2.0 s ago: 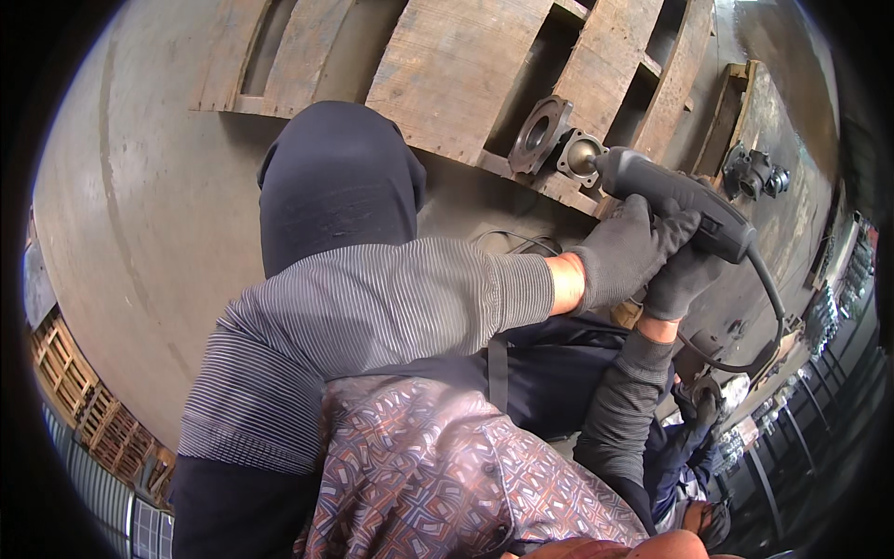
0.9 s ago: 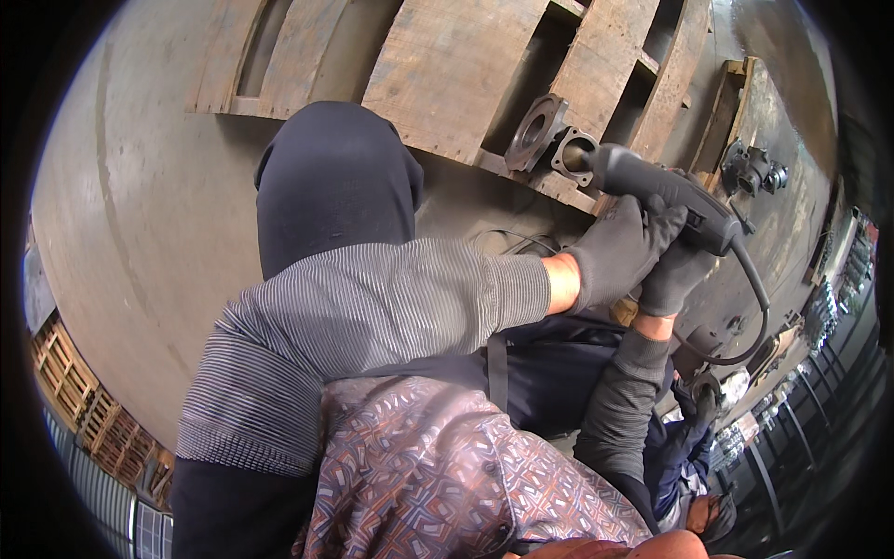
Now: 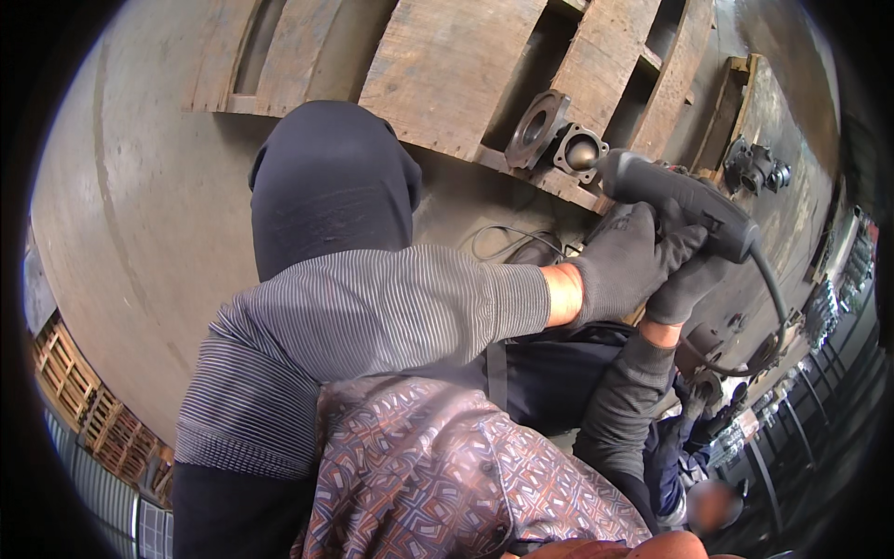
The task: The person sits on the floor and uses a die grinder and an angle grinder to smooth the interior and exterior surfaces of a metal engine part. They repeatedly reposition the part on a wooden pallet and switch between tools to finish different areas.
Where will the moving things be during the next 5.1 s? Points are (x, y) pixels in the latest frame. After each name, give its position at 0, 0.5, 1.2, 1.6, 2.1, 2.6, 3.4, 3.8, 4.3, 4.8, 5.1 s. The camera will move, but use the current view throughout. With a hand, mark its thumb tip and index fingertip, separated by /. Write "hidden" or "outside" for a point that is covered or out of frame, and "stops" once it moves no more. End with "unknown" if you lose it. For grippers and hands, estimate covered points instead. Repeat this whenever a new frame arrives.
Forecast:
black corded die grinder: (675, 200) (679, 200) (674, 205) (678, 202) (670, 197) (669, 195) (670, 197) (719, 225) (705, 251) (719, 290) (708, 289)
left hand: (677, 272)/(651, 237) (681, 262)/(647, 232) (687, 254)/(641, 232) (691, 258)/(643, 237) (695, 260)/(653, 234) (690, 267)/(643, 235) (690, 271)/(645, 233) (715, 280)/(687, 246) (701, 220)/(704, 237) (717, 274)/(721, 280) (711, 304)/(711, 287)
right hand: (690, 211)/(707, 183) (673, 205)/(707, 188) (718, 228)/(705, 185) (673, 207)/(701, 183) (662, 201)/(697, 181) (659, 200)/(697, 181) (655, 196)/(694, 178) (720, 241)/(747, 224) (683, 257)/(744, 248) (678, 307)/(728, 306) (620, 330)/(648, 318)

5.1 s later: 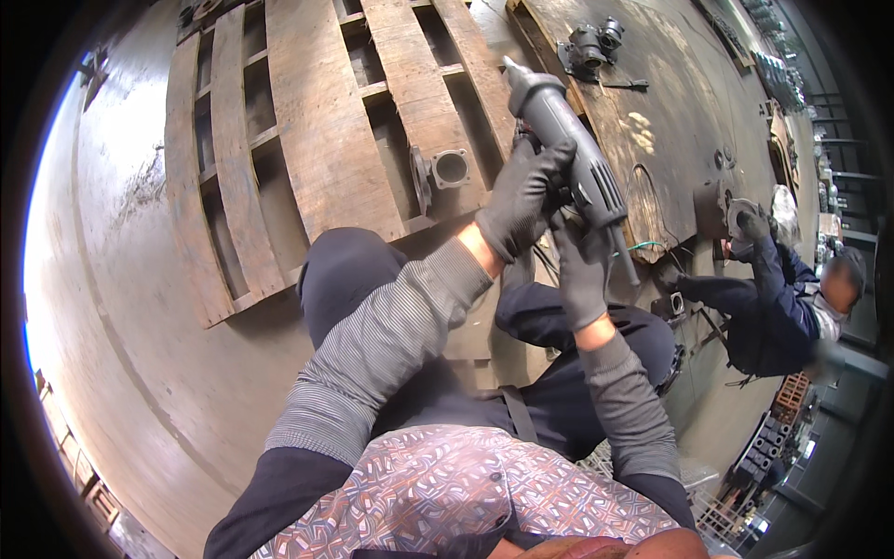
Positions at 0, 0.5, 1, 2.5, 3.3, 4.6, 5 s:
black corded die grinder: (564, 143) (596, 143) (694, 221) hidden hidden hidden hidden
flanged metal engine part: (440, 173) (440, 173) (440, 173) (440, 173) (446, 180) (448, 195) (445, 203)
left hand: (564, 145)/(563, 140) (587, 151)/(588, 138) (694, 195)/(708, 146) (366, 193)/(362, 173) (433, 180)/(425, 180) (446, 197)/(428, 163) (436, 192)/(423, 176)
right hand: (550, 231)/(568, 206) (607, 220)/(630, 179) (736, 205)/(712, 166) (536, 345)/(546, 346) (480, 173)/(473, 169) (482, 208)/(475, 197) (477, 213)/(469, 208)

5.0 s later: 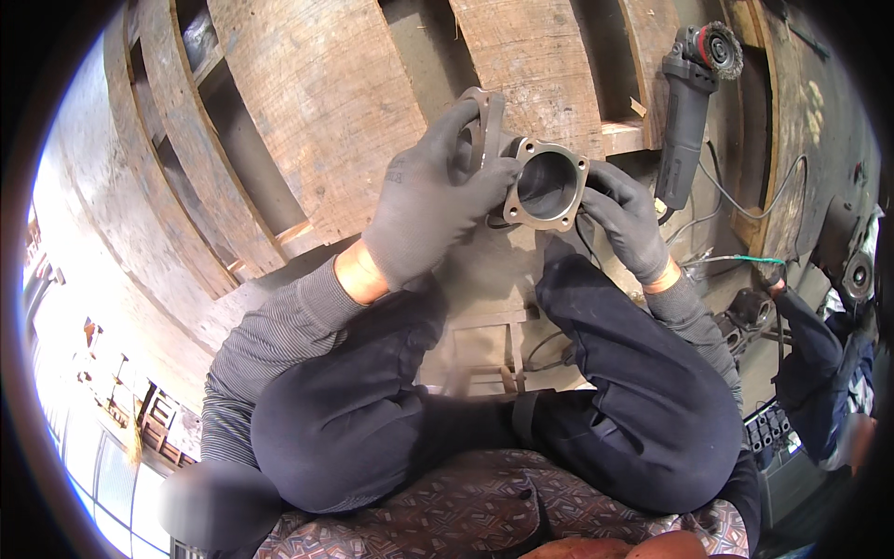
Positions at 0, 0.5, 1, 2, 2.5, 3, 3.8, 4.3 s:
flanged metal engine part: (528, 170) (529, 167) (534, 145) (527, 111) stops
angle grinder with red wire cup brush: (687, 109) (687, 109) (687, 109) (742, 153) (862, 381) (730, 268) (644, 181) (630, 181)
left hand: (512, 167)/(487, 111) (506, 159)/(477, 108) (507, 138)/(476, 95) (492, 120)/(417, 55) (725, 501)/(772, 389) (664, 381)/(645, 278) (651, 302)/(628, 242) (641, 307)/(635, 267)
right hand: (582, 191)/(568, 166) (589, 188)/(575, 159) (708, 159)/(724, 136) (728, 169)/(717, 148) unknown

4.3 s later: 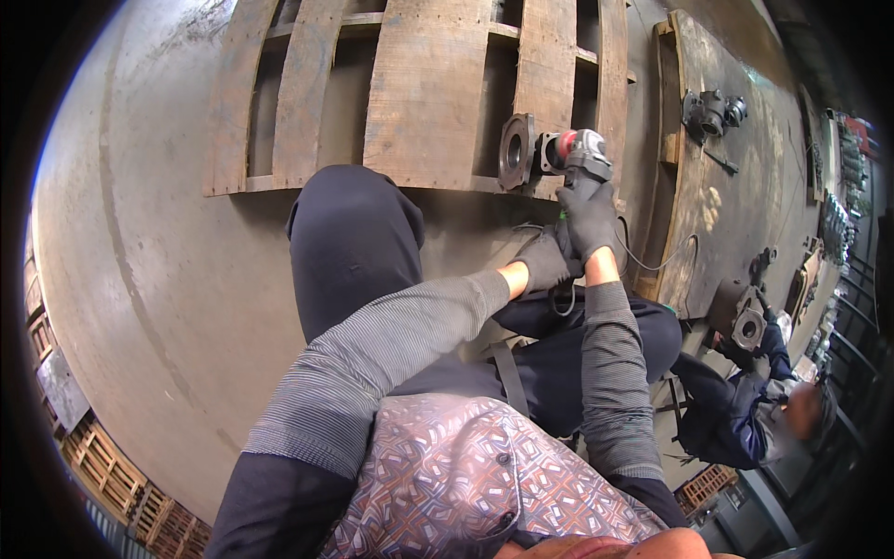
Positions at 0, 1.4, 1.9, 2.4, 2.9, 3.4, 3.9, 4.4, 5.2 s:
angle grinder with red wire cup brush: (581, 198) (580, 219) (581, 203) (566, 206) (565, 224) (566, 226) (582, 228) (580, 207) (565, 195)
left hand: (580, 273)/(575, 255) (580, 288)/(578, 268) (591, 276)/(570, 249) (571, 284)/(579, 267) (567, 313)/(564, 277) (570, 302)/(555, 271) (560, 309)/(572, 296) (587, 288)/(575, 252) (578, 277)/(571, 238)
right hand: (562, 189)/(597, 188) (561, 216)/(597, 211) (564, 196)/(599, 192) (547, 205)/(582, 195) (548, 227)/(583, 218) (548, 227)/(588, 220) (564, 229)/(597, 227) (565, 205)/(599, 203) (549, 196)/(583, 187)

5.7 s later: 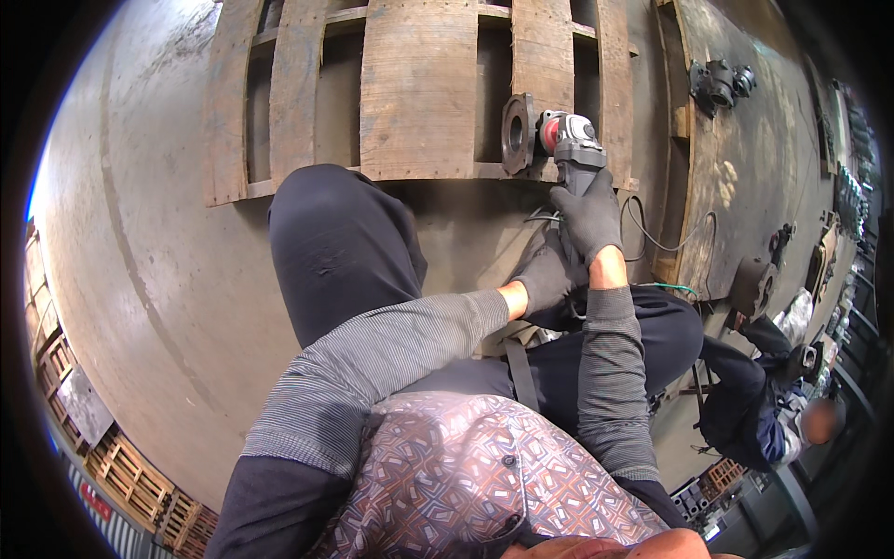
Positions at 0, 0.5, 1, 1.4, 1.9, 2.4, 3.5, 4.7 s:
angle grinder with red wire cup brush: (577, 182) (583, 208) (588, 206) (584, 206) (585, 174) (575, 184) (720, 204) (696, 206)
left hand: (587, 276)/(583, 227) (587, 303)/(580, 252) (587, 301)/(572, 257) (580, 307)/(577, 250) (588, 259)/(590, 228) (589, 280)/(582, 235) (536, 175)/(509, 138) (534, 96)/(520, 91)
right hand: (560, 189)/(594, 177) (565, 211)/(600, 203) (566, 209)/(604, 201) (563, 214)/(604, 200) (565, 174)/(601, 170) (556, 191)/(592, 181) (745, 184)/(723, 169) (710, 183)/(694, 178)

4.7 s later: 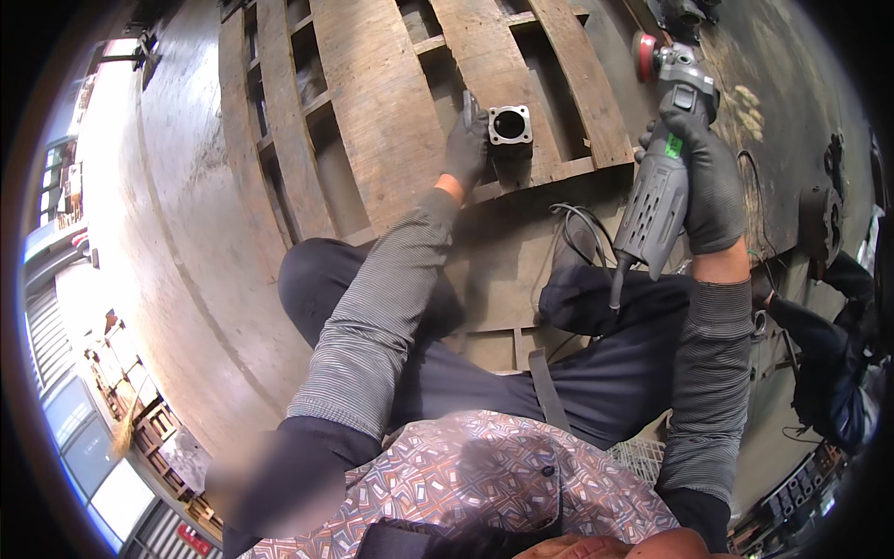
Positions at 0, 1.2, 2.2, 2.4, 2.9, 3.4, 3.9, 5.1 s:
flanged metal engine part: (501, 131) (476, 146) (516, 133) stops
angle grinder with red wire cup brush: (670, 154) (573, 176) (589, 179) (589, 180) (573, 171) (565, 165) (565, 165) (581, 203)
left hand: (485, 111)/(480, 109) (532, 202)/(498, 166) (507, 122)/(479, 111) (505, 121)/(484, 117) (505, 152)/(505, 148) stops
right hand: (670, 118)/(658, 122) (549, 183)/(592, 162) (570, 176)/(600, 166) (566, 177)/(602, 165) (550, 170)/(590, 154) (544, 167)/(583, 143) (542, 165)/(580, 143) (558, 204)/(598, 184)

